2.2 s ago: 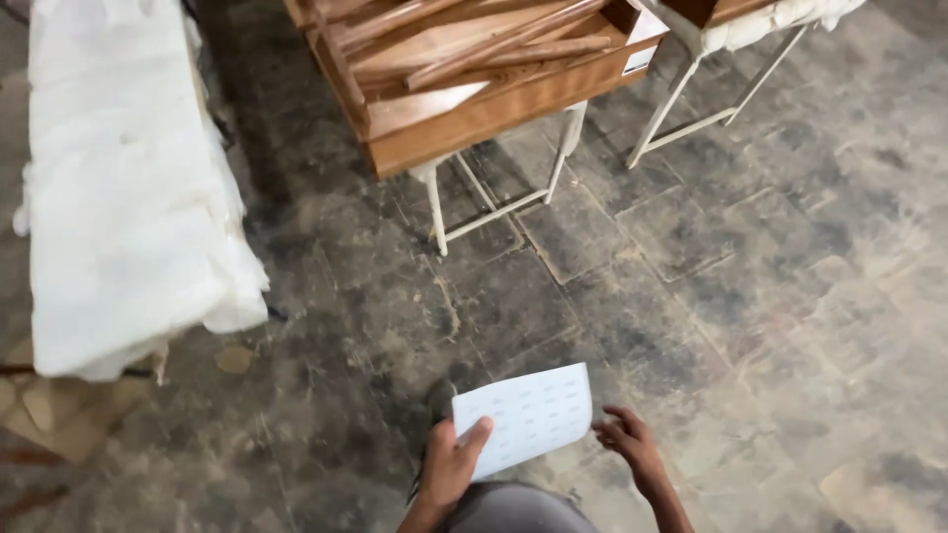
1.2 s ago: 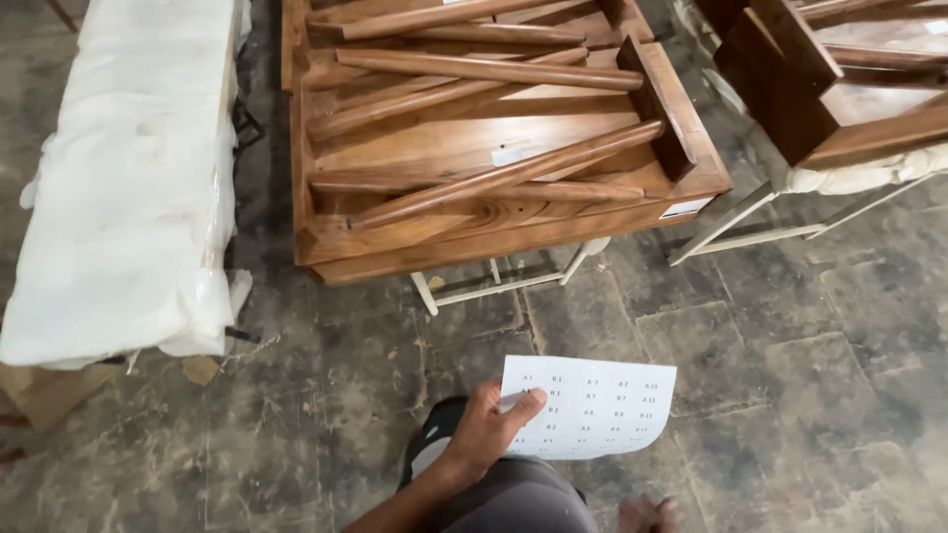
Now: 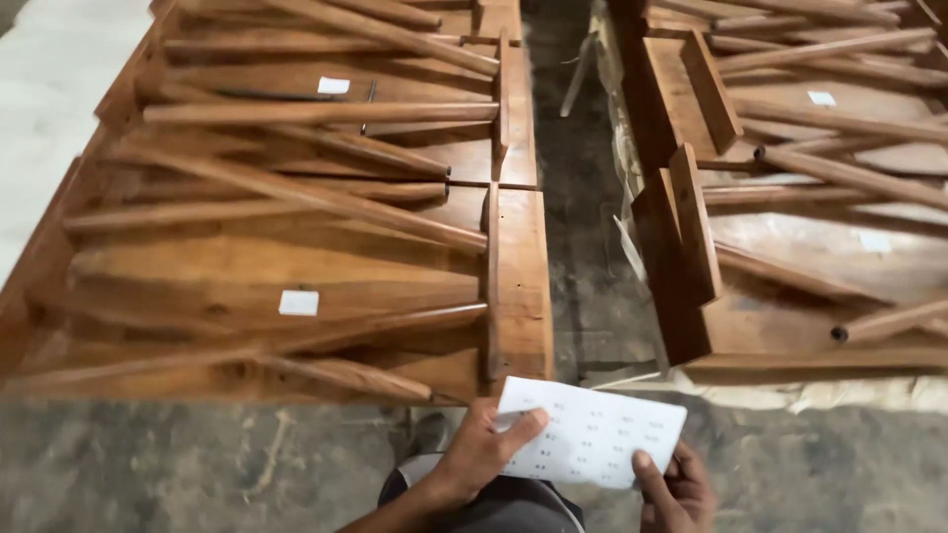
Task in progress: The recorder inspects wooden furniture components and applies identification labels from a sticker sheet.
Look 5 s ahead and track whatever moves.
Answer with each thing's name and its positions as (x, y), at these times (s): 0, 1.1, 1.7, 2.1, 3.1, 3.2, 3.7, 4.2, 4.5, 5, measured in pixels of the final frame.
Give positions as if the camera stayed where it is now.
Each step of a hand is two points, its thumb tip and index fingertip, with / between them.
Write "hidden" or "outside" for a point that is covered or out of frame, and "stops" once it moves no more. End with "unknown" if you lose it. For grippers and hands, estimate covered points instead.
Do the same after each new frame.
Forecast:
white sticker sheet: (590, 434) outside outside outside outside outside outside outside outside outside
left hand: (547, 425)/(559, 422) outside unknown
right hand: (647, 462)/(661, 439) outside outside outside outside/(18, 285) outside/(12, 284) (17, 286)/(42, 272) (16, 283)/(41, 268) (29, 284)/(53, 271) (23, 295)/(46, 281)

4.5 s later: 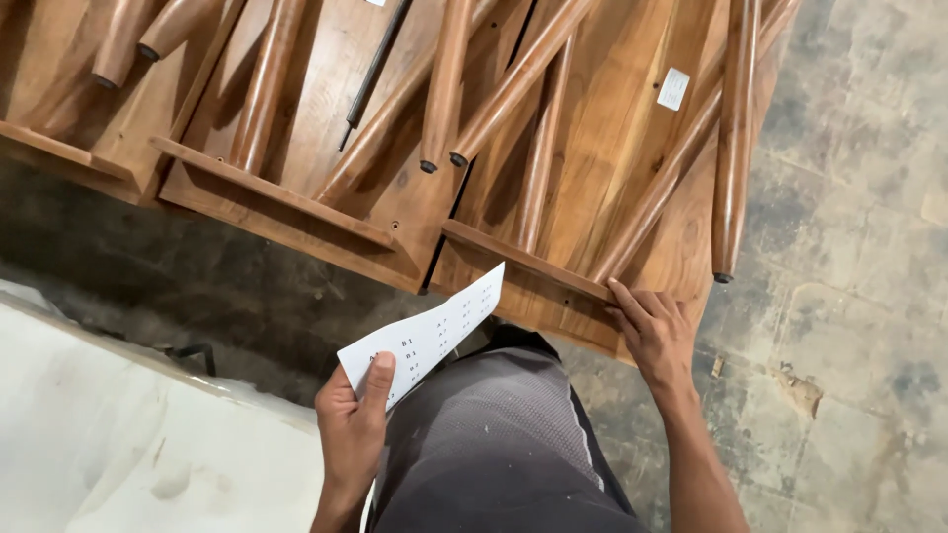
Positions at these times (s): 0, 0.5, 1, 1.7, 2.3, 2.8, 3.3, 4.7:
white sticker sheet: (424, 338) (434, 320) (442, 326) (458, 319) (417, 341) (353, 354) (283, 374) (514, 152)
left hand: (382, 355)/(395, 341) (395, 336)/(407, 328) (404, 340)/(416, 330) (414, 335)/(423, 324) (377, 373)/(385, 363) (306, 371)/(321, 361) (243, 400)/(263, 383) (513, 257)/(549, 254)
right hand: (612, 309)/(614, 278) (626, 312)/(625, 283) (633, 314)/(635, 285) (586, 250)/(590, 246) (580, 221)/(601, 215) (566, 295)/(579, 278) (563, 301)/(578, 282) (644, 300)/(667, 330)

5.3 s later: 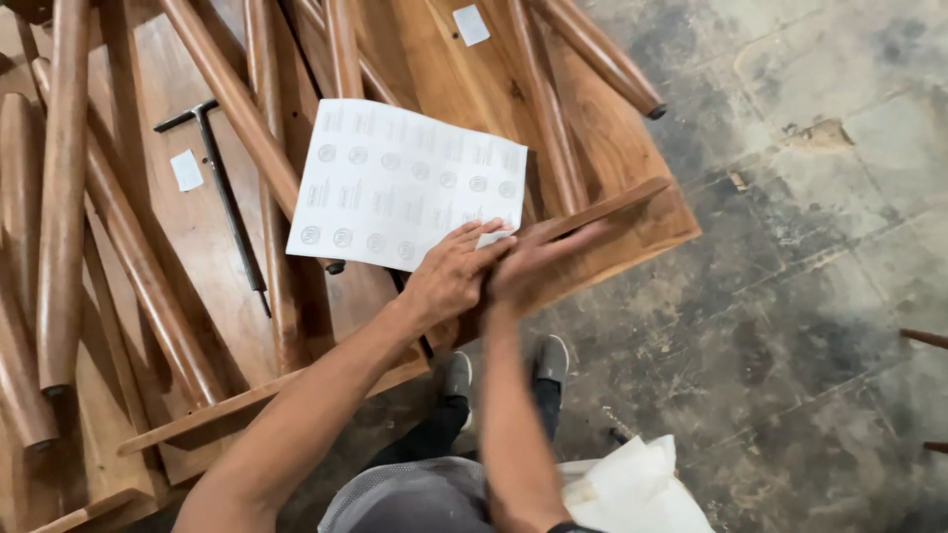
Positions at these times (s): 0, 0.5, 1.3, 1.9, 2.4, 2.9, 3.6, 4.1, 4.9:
white sticker sheet: (409, 185) (388, 187) (428, 420) (384, 450) (405, 436) (409, 443) (415, 438) (418, 428) (410, 421)
left hand: (481, 261)/(508, 236) (453, 241)/(476, 206) (346, 474)/(328, 412) (422, 446)/(371, 391) (442, 439)/(440, 398) (456, 439)/(434, 381) (454, 432)/(434, 371) (458, 418)/(425, 366) (430, 429)/(393, 387)
right hand: (569, 225)/(619, 226) (670, 429)/(668, 422) (548, 363)/(541, 273) (438, 417)/(415, 404) (466, 421)/(456, 402) (470, 421)/(460, 398) (474, 410)/(466, 396) (471, 396)/(464, 384) (509, 188)/(516, 191)

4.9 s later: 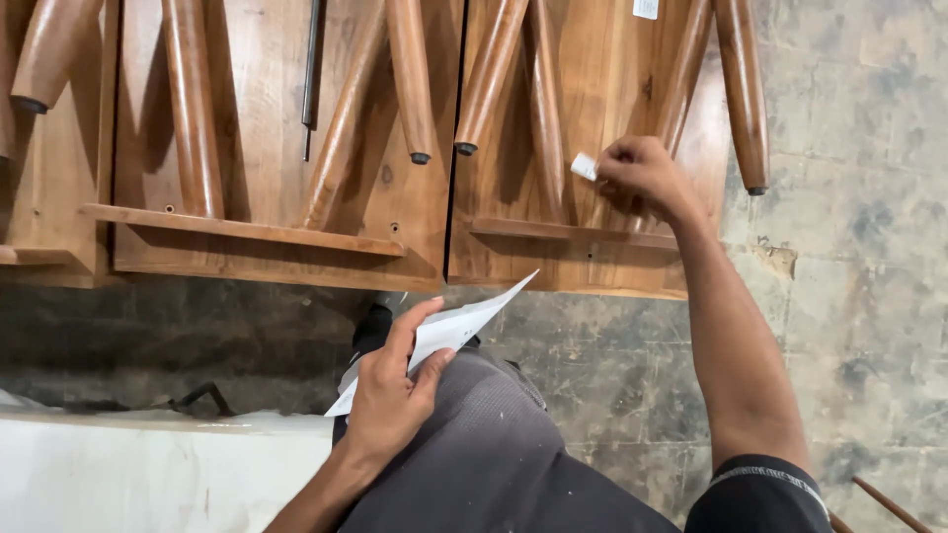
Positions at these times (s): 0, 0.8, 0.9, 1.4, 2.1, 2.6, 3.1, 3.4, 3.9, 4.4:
white sticker sheet: (438, 336) (419, 288) (419, 284) (410, 298) (399, 318) (394, 326) (381, 337) (385, 338) (393, 346) (425, 343)
small white label sticker: (585, 166) (597, 106) (590, 155) (578, 175) (579, 182) stops
left hand: (452, 351)/(437, 298) (416, 303)/(401, 259) (416, 302)/(404, 256) (414, 310)/(403, 267) (404, 329)/(392, 285) (399, 334)/(388, 290) (394, 349)/(380, 305) (392, 351)/(371, 299) (401, 365)/(383, 310) (460, 364)/(466, 328)
right hand: (598, 173)/(599, 179) (617, 112)/(608, 126) (611, 132)/(613, 145) (590, 172)/(598, 179) (587, 180)/(601, 182) (574, 185)/(600, 170) (573, 176)/(597, 176) (581, 177)/(597, 173) (579, 175)/(593, 174) (544, 310)/(556, 304)

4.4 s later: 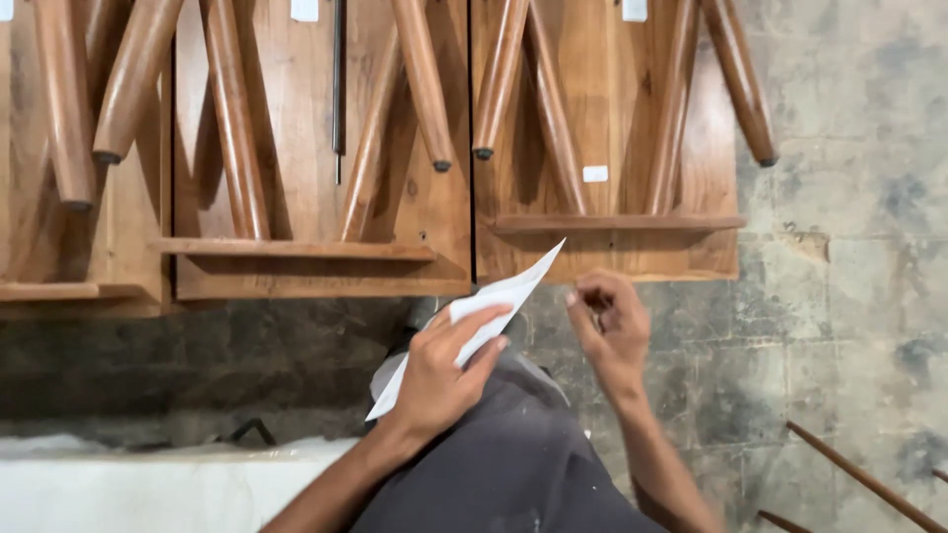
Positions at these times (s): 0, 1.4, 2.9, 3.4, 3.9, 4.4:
white sticker sheet: (467, 323) (535, 333) (493, 300) (500, 299) (500, 301) (505, 306)
left hand: (501, 340)/(503, 304) (550, 363)/(577, 289) (567, 289)/(624, 221) stops
right hand: (575, 290)/(586, 282) (560, 348)/(566, 332) (643, 241)/(651, 238) (663, 237)/(668, 209) (652, 240)/(648, 215) (653, 246)/(646, 218)

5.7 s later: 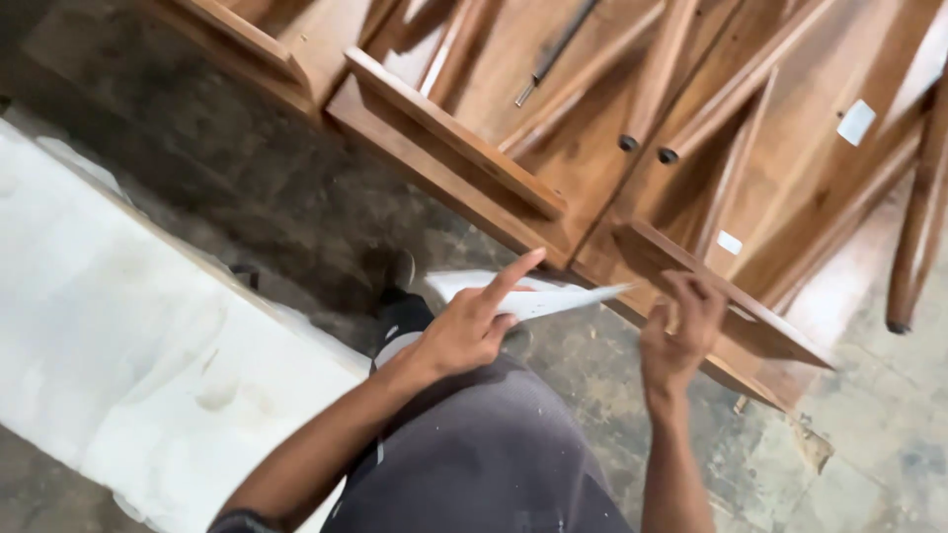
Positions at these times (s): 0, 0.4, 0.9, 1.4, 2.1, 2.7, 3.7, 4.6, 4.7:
white sticker sheet: (521, 296) (358, 206) (322, 159) (313, 126) (263, 70) (233, 53) outside outside outside
left hand: (513, 323)/(541, 251) (342, 223)/(354, 178) (283, 191)/(306, 177) (275, 154)/(293, 133) (220, 85)/(238, 71) (189, 68)/(210, 55) (219, 18)/outside (240, 3)/outside (233, 5)/outside
right hand: (666, 305)/(674, 273) (415, 222)/(437, 168) (483, 124)/(523, 30) (481, 107)/outside (477, 98)/(475, 112) (481, 95)/(476, 107) (456, 359)/(453, 355) outside outside

